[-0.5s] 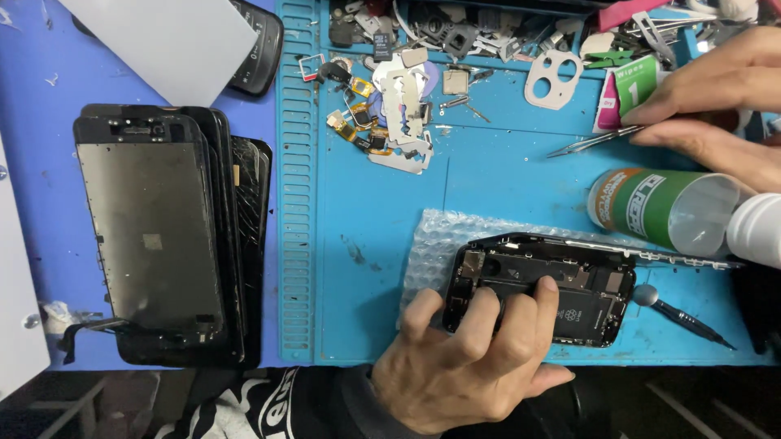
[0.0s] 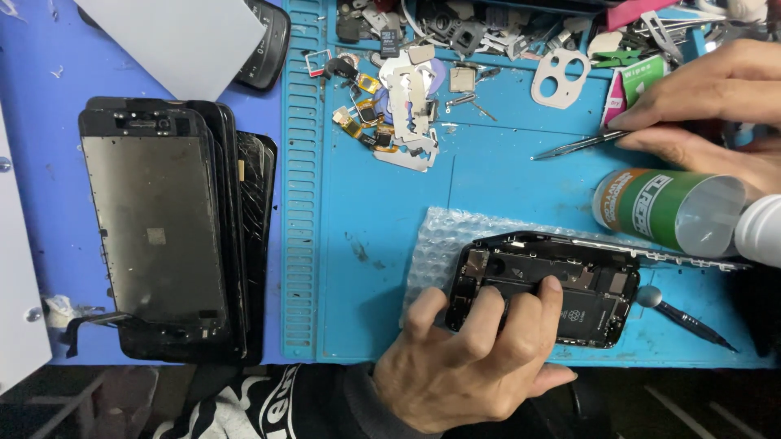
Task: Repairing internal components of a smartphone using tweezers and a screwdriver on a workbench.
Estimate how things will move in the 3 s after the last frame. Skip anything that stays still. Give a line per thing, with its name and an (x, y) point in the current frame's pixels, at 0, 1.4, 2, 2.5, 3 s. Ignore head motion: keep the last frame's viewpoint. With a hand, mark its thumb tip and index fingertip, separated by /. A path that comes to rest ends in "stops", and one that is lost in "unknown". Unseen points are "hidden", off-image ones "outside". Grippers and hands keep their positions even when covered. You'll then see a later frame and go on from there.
curved metal tweezers: (592, 141) hidden (732, 259) (715, 310) (753, 266)
left hand: (561, 366)/(549, 289) (555, 364)/(538, 296) (554, 375)/(529, 290) (561, 391)/(531, 290) (553, 394)/(532, 290)

